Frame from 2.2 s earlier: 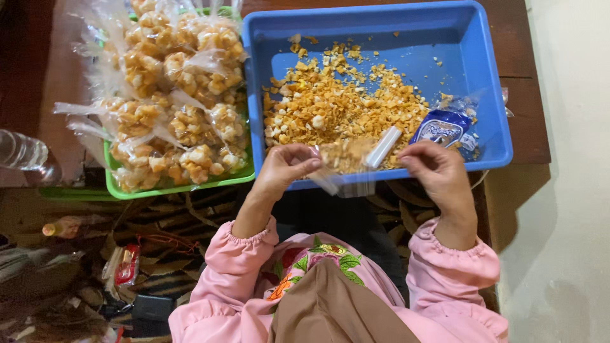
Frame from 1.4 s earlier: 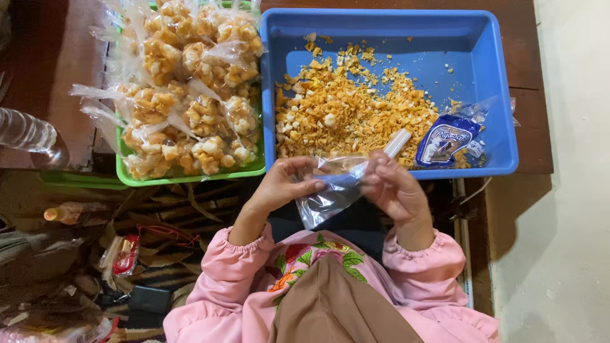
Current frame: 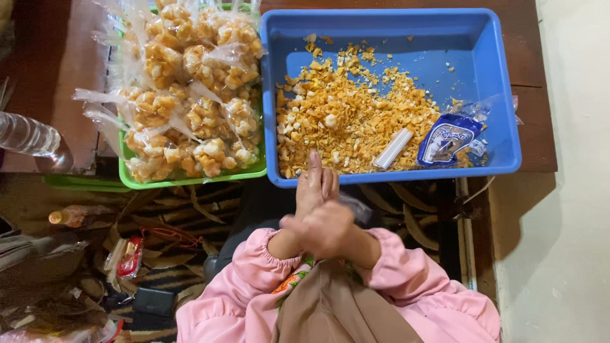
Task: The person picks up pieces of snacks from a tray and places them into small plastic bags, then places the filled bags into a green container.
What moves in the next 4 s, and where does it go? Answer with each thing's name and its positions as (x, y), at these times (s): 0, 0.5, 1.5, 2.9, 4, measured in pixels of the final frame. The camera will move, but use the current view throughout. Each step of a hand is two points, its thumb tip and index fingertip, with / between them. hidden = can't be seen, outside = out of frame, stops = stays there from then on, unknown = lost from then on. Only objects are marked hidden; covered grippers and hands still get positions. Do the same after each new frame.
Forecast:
small clear plastic bag: (351, 205) (342, 187) (321, 183) (317, 151) (318, 155)
left hand: (310, 152)/(323, 192) (308, 156)/(320, 198) (306, 185)/(308, 184) (326, 158)/(332, 136) (312, 159)/(317, 133)
right hand: (295, 227)/(283, 220) (350, 136)/(344, 130) (332, 179)/(324, 186) (382, 108)/(380, 105) (339, 158)/(335, 154)

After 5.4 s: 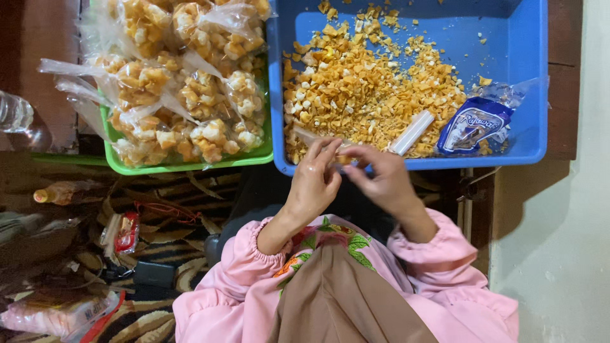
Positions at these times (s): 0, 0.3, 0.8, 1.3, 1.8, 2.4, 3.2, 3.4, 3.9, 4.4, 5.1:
small clear plastic bag: (329, 151) (311, 149) (291, 141) (291, 142) (320, 147) (315, 143) (308, 126) (290, 129) (303, 153) (312, 166) (313, 165)
handful of orange snack pieces: hidden hidden hidden (360, 84) (338, 140) (314, 146) (305, 130) (290, 133) hidden hidden hidden
left hand: (331, 168)/(340, 138) (315, 170)/(320, 135) (271, 156)/(271, 120) (280, 157)/(281, 122) (315, 161)/(320, 125) (310, 164)/(314, 128) (302, 144)/(303, 107) (283, 147)/(284, 108) (308, 167)/(313, 131) (319, 186)/(329, 155) (314, 183)/(323, 151)
right hand: (345, 166)/(343, 150) (323, 155)/(325, 153) (365, 133)/(352, 124) (357, 99)/(357, 74) (334, 150)/(339, 121) (352, 88)/(348, 77) (325, 102)/(322, 96) (320, 113)/(317, 98) (308, 146)/(309, 141) (298, 118)/(300, 100) (324, 93)/(318, 63)

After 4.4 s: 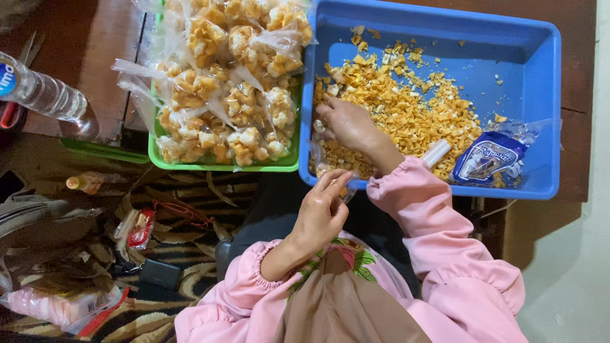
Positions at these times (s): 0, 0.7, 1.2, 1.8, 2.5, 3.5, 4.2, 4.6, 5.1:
small clear plastic bag: (335, 181) (337, 180) (367, 132) (401, 94) (403, 89) (381, 160) (341, 178) (344, 190) (385, 177)
handful of orange snack pieces: hidden (353, 103) (415, 104) (402, 92) hidden hidden hidden hidden hidden
left hand: (339, 201)/(352, 172) (335, 197)/(347, 168) (363, 144)/(374, 113) (406, 104)/(409, 73) (403, 68)/(423, 63) (407, 173)/(423, 171) (360, 154)/(357, 175) (351, 197)/(352, 205) (363, 193)/(363, 190)
right hand: (322, 137)/(326, 121) (352, 116)/(349, 90) (428, 116)/(406, 87) (409, 98)/(407, 77) (419, 78)/(415, 82) (400, 123)/(432, 128) (389, 152)/(409, 138) (357, 200)/(359, 190) (357, 199)/(359, 219)

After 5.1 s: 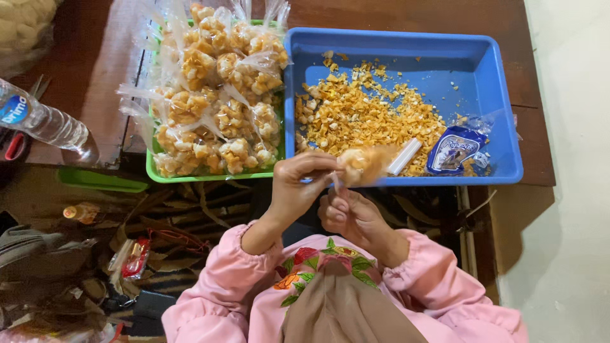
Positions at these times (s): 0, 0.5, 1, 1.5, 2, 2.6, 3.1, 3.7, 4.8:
small clear plastic bag: (360, 165) (329, 184) (334, 175) (334, 198) (331, 175) (341, 203) (313, 203) (228, 86) hidden
left hand: (341, 178)/(340, 174) (331, 185)/(332, 177) (333, 177)/(338, 169) (336, 186)/(336, 184) (326, 180)/(321, 177) (343, 203)/(339, 205) (310, 201)/(320, 205) (236, 171)/(227, 150) (391, 166)/(391, 152)
right hand: (340, 191)/(343, 209) (335, 176)/(339, 198) (335, 182)/(335, 180) (331, 184)/(332, 181) (329, 184)/(333, 184) (349, 192)/(351, 218) (326, 197)/(322, 187) (206, 110)/(215, 65) (397, 159)/(406, 158)

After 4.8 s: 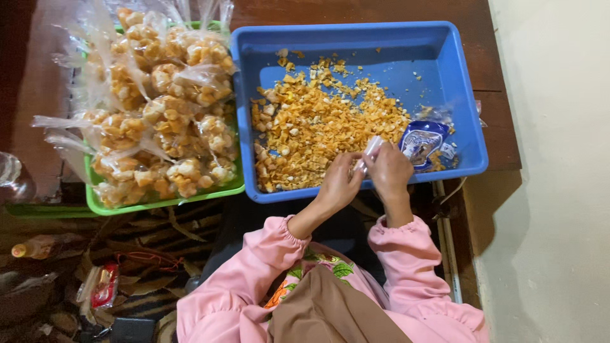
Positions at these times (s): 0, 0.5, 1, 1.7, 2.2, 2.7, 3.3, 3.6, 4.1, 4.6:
small clear plastic bag: hidden hidden (383, 153) (393, 185) (395, 189) (378, 199) (384, 190) (373, 192) (371, 192) (340, 204)
white roll of plastic bags: (370, 152) (359, 147) (355, 149) (370, 152) (369, 158) stops
left hand: (362, 170)/(360, 155) (369, 160)/(356, 134) (369, 161)/(359, 147) (378, 167)/(390, 144) (344, 185)/(340, 179) (369, 200)/(353, 144) (372, 197)/(372, 183) (356, 175)/(362, 184) (350, 168)/(353, 196) (330, 173)/(337, 196)
right hand: (369, 159)/(378, 157) (366, 154)/(366, 158) (398, 147)/(403, 152) (406, 169)/(424, 174) (452, 160)/(458, 169) (394, 173)/(406, 179) (407, 172)/(407, 169) (391, 171)/(384, 170) (348, 192)/(349, 196) (346, 172)/(347, 170)

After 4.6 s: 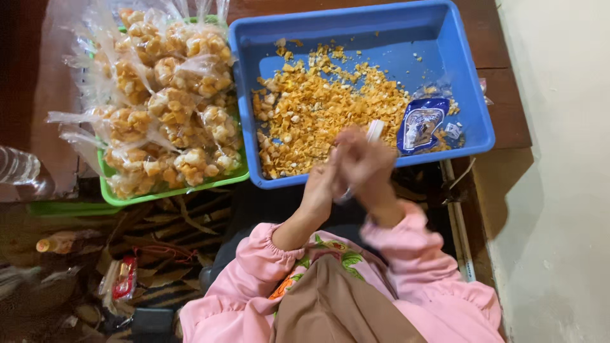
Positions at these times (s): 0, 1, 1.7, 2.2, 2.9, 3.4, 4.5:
small clear plastic bag: (343, 186) (287, 164) (260, 141) (285, 137) (287, 137) (292, 134) (275, 154)
handful of orange snack pieces: hidden hidden hidden (309, 91) (308, 132) hidden hidden
left hand: (333, 154)/(340, 178) (271, 166)/(275, 165) (242, 145)/(250, 132) (275, 139)/(279, 124) (307, 139)/(304, 116) (302, 144)/(303, 119) (271, 159)/(275, 158)
right hand: (348, 153)/(349, 151) (302, 168)/(294, 175) (269, 99)/(275, 102) (316, 87)/(308, 84) (310, 130)/(300, 126) (308, 140)/(307, 132) (283, 158)/(287, 158)

